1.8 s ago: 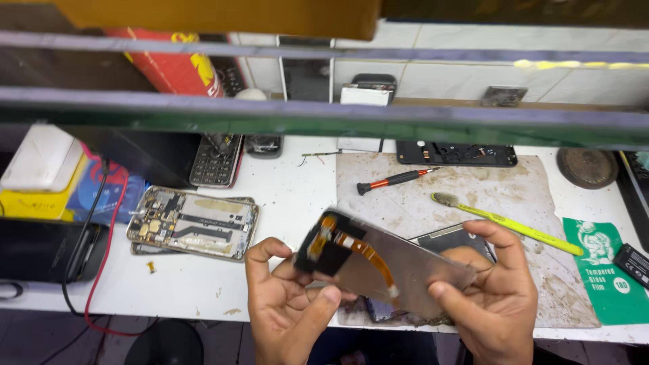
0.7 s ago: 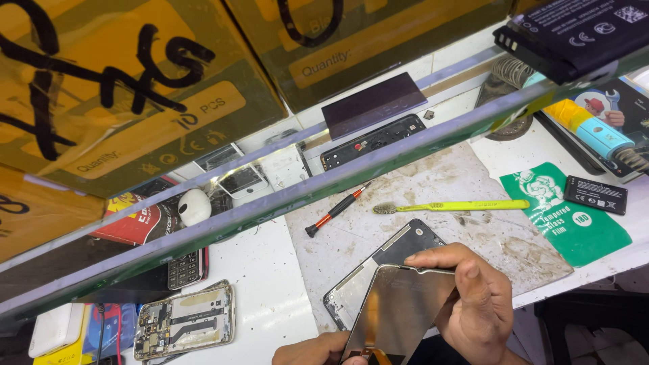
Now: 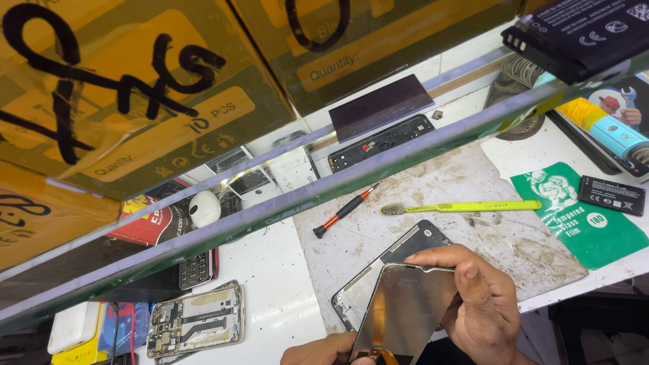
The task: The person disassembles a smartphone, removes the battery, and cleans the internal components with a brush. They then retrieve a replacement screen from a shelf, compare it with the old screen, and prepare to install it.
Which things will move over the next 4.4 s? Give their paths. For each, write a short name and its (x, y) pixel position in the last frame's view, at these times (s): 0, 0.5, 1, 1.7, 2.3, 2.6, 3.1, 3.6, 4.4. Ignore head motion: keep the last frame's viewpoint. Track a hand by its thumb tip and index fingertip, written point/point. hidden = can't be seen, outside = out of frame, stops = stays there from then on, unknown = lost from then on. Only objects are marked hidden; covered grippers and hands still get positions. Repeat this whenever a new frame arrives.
old phone screen with black strip and orange flex cable: (403, 317) (401, 315) (400, 317) (401, 316) (398, 316) (398, 317) (398, 320) (400, 321) (391, 309)
right hand: (473, 263)/(421, 263) (474, 265)/(418, 260) (482, 265)/(415, 263) (425, 304)/(410, 259) (421, 300)/(408, 258) (419, 303)/(406, 261) (419, 309)/(407, 265) (422, 309)/(412, 266) (460, 279)/(410, 244)

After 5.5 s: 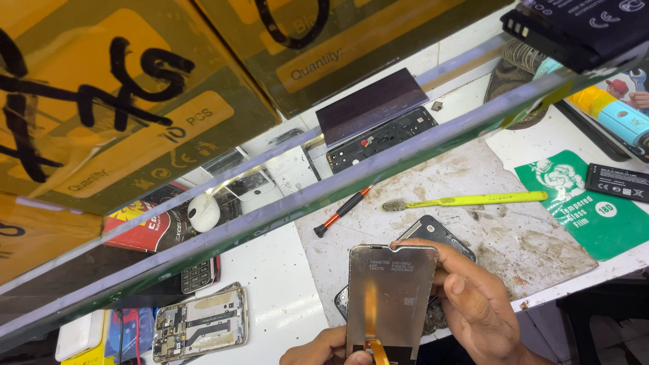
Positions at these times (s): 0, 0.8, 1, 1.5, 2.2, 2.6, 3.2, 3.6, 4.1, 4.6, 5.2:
old phone screen with black strip and orange flex cable: (388, 306) (388, 306) (388, 305) (331, 289) (345, 314) (347, 313) (319, 318) (300, 226) (176, 204) (147, 243) outside
replacement phone screen with blue film: hidden hidden hidden hidden hidden hidden outside outside outside outside (250, 355)
left hand: (367, 343)/(361, 324) (365, 343)/(359, 324) (363, 342)/(359, 324) (351, 335)/(338, 307) (348, 333)/(346, 316) (356, 340)/(353, 337) (334, 322)/(344, 314) (292, 326)/(267, 263) (234, 345)/(274, 315) outside/(205, 341) (224, 303)/(236, 279)
right hand: (457, 276)/(407, 248) (455, 276)/(404, 247) (455, 276)/(403, 247) (392, 337)/(373, 267) (430, 273)/(431, 241) (435, 273)/(437, 242) (421, 269)/(416, 236) (367, 198)/(361, 188) (259, 146)/(267, 140) (258, 163)/(270, 162) (285, 234)/(286, 220)

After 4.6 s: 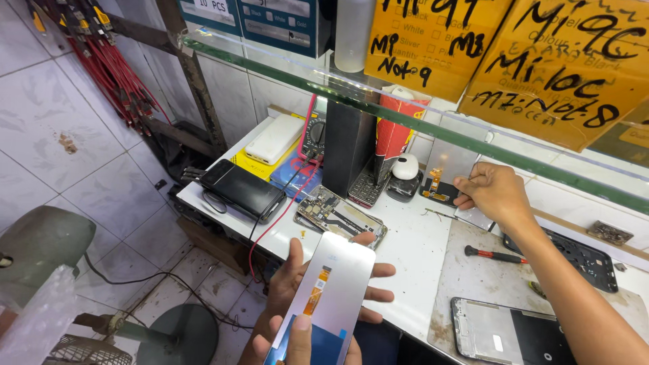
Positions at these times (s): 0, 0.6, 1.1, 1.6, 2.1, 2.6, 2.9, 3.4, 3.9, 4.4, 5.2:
old phone screen with black strip and orange flex cable: (448, 168) (420, 254) stops
replacement phone screen with blue film: (324, 302) (394, 279) (438, 313) (543, 315) (538, 323) (540, 318) (536, 321) (510, 331) (513, 339) (512, 343) (513, 347)
left hand: (289, 239)/(364, 242) (386, 234)/(421, 231) (431, 180)/(463, 174) (543, 337)/(526, 266) outside/(494, 303) outside/(493, 305) outside/(497, 314) (495, 341)/(488, 340) (493, 348)/(490, 342) (492, 350)/(489, 343) (495, 352)/(487, 354)
right hand: (455, 180)/(461, 186) (453, 238)/(453, 230) (467, 325)/(454, 302) (552, 346)/(543, 327) (549, 363)/(548, 339) outside/(554, 328) outside/(551, 333) outside/(530, 337) outside/(535, 342) outside/(528, 345) outside/(530, 350)

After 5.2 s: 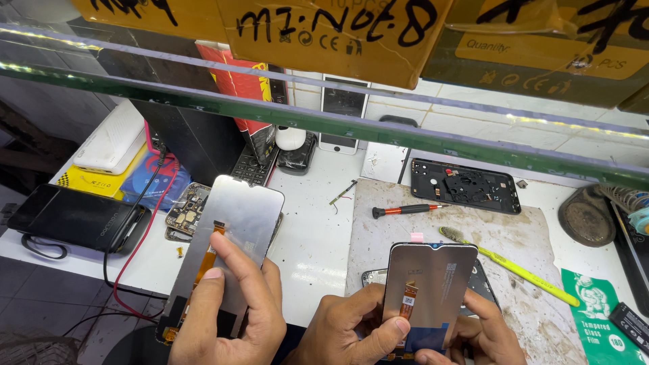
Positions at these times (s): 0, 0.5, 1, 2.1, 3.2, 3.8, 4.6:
old phone screen with black strip and orange flex cable: (223, 262) (223, 262) (223, 262) (223, 262) (283, 282) (405, 308) (375, 338)
replacement phone screen with blue film: (425, 302) (418, 304) (431, 283) (437, 263) (428, 264) (457, 282) (435, 288)
left hand: (401, 323)/(399, 320) (397, 322)/(401, 306) (273, 263)/(246, 231) (279, 268)/(256, 237) (296, 236)/(310, 224) (393, 260)/(395, 235) (382, 296)/(389, 293)
right hand: (423, 346)/(451, 286) (421, 354)/(447, 286) (441, 301)/(449, 268) (436, 276)/(446, 247) (440, 269)/(440, 244) (475, 288)/(475, 260) (462, 270)/(472, 258)

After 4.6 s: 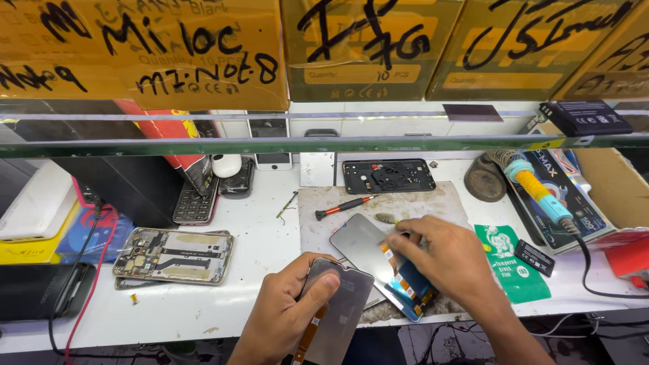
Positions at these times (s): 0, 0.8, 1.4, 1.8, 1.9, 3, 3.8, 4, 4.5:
old phone screen with black strip and orange flex cable: (333, 312) (366, 319) (337, 336) (338, 336) (338, 336) (330, 331) (317, 321) (319, 319) (321, 301)
replacement phone screen with blue film: (383, 264) (378, 259) (378, 259) (378, 259) (378, 259) (378, 259) (381, 263) (385, 263) (389, 285)
yellow-green toothbrush: (431, 232) (422, 293) (401, 309) (350, 319) (387, 314) (393, 305) (471, 234) stops
left hand: (333, 277)/(341, 275) (359, 305)/(358, 285) (334, 323)/(337, 301) (332, 306)/(336, 290) (325, 312)/(331, 295) (332, 311)/(333, 292) (307, 290)/(306, 287) (307, 290)/(308, 286) (299, 273)/(302, 263)
right hand: (398, 242)/(405, 230) (401, 282)/(415, 285) (383, 294)/(395, 297) (372, 308)/(389, 309) (387, 299)/(395, 300) (380, 292)/(386, 293) (379, 244)/(387, 227) (383, 242)/(395, 235) (404, 277)/(411, 269)

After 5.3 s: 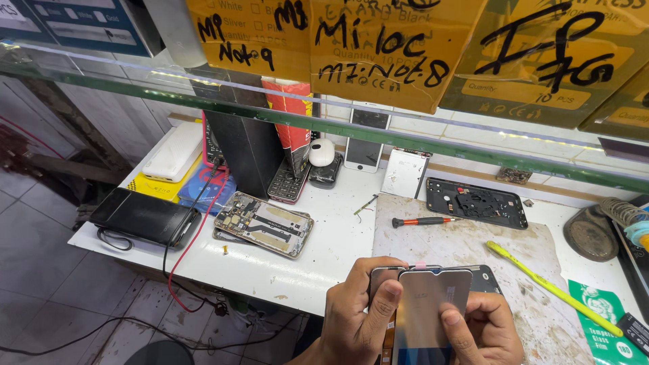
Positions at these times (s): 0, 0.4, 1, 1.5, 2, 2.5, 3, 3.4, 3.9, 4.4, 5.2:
old phone screen with black strip and orange flex cable: (382, 314) (382, 316) (393, 307) (411, 305) (421, 306) (413, 304) (411, 304) (405, 297) (360, 254) (362, 153) (375, 156)
replacement phone screen with blue film: (432, 318) (429, 319) (438, 310) (464, 304) (488, 300) (482, 301) (475, 302) (466, 297) (495, 295) (526, 296) (524, 290)
left hand: (392, 281)/(399, 268) (401, 283)/(400, 280) (411, 267)/(405, 264) (450, 273)/(427, 254) (446, 267)/(428, 248) (437, 270)/(417, 254) (433, 265)/(414, 254) (422, 260)/(406, 252) (374, 206)/(363, 205) (371, 117)/(358, 110) (395, 132)/(377, 111)
right hand: (451, 311)/(459, 305) (448, 311)/(459, 305) (460, 301)/(471, 295) (496, 298)/(514, 292) (526, 295)/(541, 291) (518, 296)/(531, 290) (508, 295)/(519, 288) (497, 289)/(509, 285) (526, 290)/(537, 285) (560, 294)/(567, 302) (562, 288)/(566, 288)

